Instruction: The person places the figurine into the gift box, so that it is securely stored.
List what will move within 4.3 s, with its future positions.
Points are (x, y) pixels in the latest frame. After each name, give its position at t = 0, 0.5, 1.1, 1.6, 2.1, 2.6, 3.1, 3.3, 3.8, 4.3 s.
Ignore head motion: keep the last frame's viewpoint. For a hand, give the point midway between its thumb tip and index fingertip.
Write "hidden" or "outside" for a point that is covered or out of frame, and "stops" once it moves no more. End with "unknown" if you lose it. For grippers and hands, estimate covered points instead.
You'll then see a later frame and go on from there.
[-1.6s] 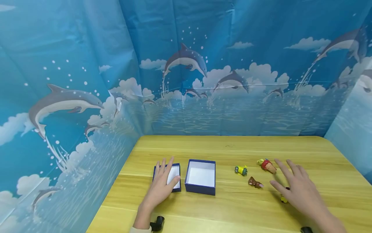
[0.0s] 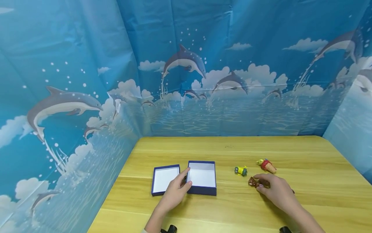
brown monkey figurine: (255, 183) (255, 183) (253, 183) (252, 180) (251, 183) (251, 181) (251, 180) (250, 179) (245, 178) (239, 175)
right hand: (260, 183) (261, 184) (259, 182) (258, 177) (258, 178) (256, 179) (256, 177) (256, 176) (251, 175) (246, 171)

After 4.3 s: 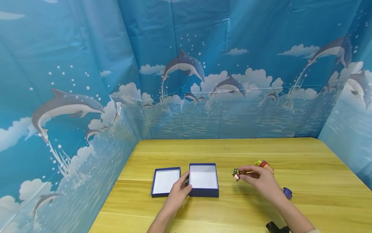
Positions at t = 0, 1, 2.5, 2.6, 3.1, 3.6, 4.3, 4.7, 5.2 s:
brown monkey figurine: (238, 175) (221, 171) (203, 180) (202, 181) (201, 183) (199, 185) stops
right hand: (244, 172) (227, 168) (207, 177) (206, 178) (205, 179) (203, 184) (202, 186) (204, 179) (208, 173)

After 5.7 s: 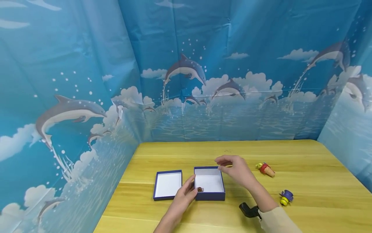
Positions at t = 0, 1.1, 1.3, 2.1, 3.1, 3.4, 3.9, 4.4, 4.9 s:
yellow minion figurine in green overalls: hidden (240, 174) (240, 174) (240, 178) (239, 176) (238, 175) (236, 174) (234, 172) (232, 171)
right hand: (223, 165) (244, 172) (244, 173) (242, 179) (241, 177) (239, 175) (238, 174) (237, 170) (235, 170)

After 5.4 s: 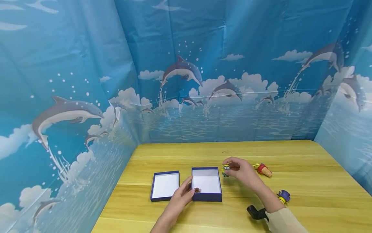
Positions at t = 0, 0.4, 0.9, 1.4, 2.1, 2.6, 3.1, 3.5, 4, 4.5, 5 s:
yellow minion figurine in green overalls: (226, 170) (222, 171) (218, 172) (212, 175) (208, 179) (206, 183) (205, 184) (205, 187) stops
right hand: (229, 168) (226, 169) (221, 169) (216, 172) (212, 175) (210, 178) (208, 180) (207, 184) (208, 187) stops

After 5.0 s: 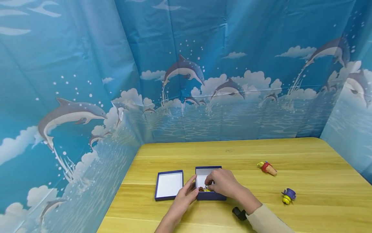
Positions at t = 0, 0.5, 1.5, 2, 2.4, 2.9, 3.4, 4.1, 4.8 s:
right hand: (212, 187) (213, 179) (227, 170) (238, 170) (246, 169) (259, 170) (270, 173) (283, 182) (287, 192)

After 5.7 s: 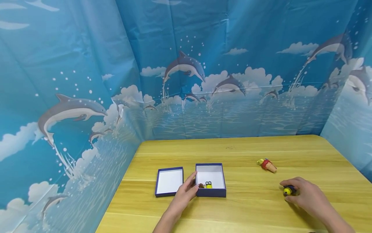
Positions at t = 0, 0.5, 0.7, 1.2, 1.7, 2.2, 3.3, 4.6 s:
minion figurine in purple cape: (289, 191) (290, 189) (290, 188) (291, 186) (287, 185) (286, 186) (278, 183) (257, 176)
right hand: (288, 191) (287, 190) (288, 188) (291, 186) (290, 183) (287, 180) (280, 178) (260, 170)

